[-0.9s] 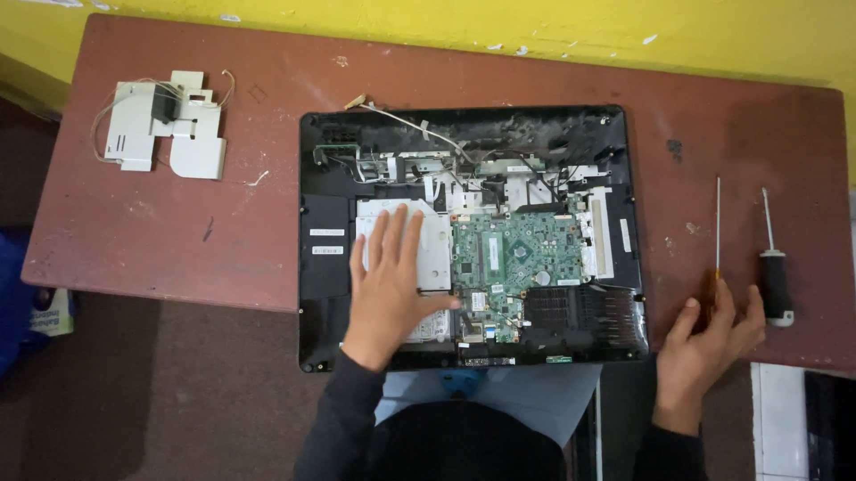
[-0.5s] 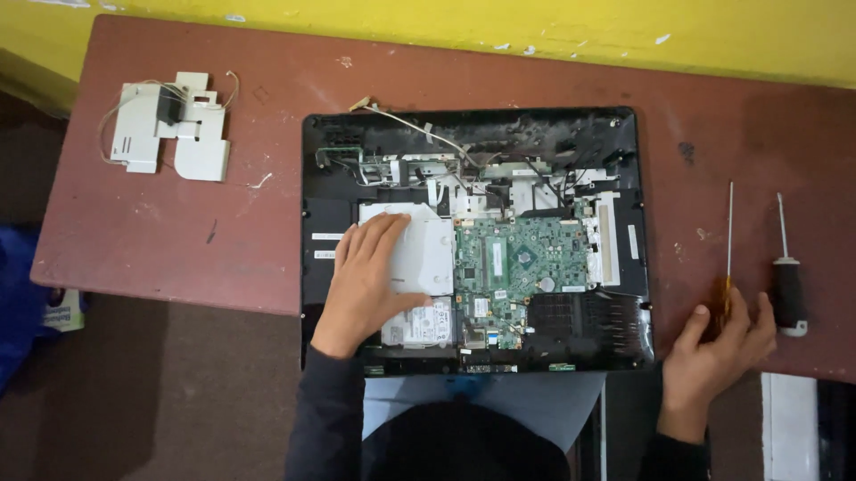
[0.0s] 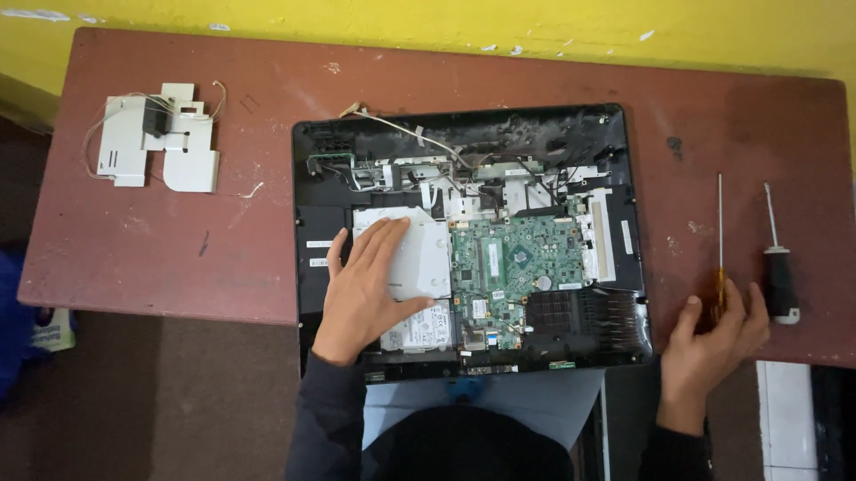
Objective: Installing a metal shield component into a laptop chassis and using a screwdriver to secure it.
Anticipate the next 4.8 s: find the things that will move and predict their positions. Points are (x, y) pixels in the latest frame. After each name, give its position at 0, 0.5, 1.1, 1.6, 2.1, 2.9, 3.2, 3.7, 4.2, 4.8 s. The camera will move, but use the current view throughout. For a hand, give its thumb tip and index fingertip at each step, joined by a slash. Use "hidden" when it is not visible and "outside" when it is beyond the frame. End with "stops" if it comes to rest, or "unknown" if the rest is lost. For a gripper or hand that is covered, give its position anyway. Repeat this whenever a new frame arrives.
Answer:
left hand: (434, 302)/(405, 224) (435, 299)/(409, 231) (427, 309)/(391, 224) (390, 294)/(356, 230) (288, 244)/(270, 211) (300, 241)/(295, 216) stops
right hand: (697, 300)/(728, 284) (693, 299)/(742, 285) (695, 301)/(743, 287) (696, 300)/(742, 288) (580, 301)/(619, 259) (397, 303)/(382, 247) (400, 304)/(386, 248) (397, 320)/(393, 259) (478, 372)/(498, 316) (512, 328)/(543, 284)

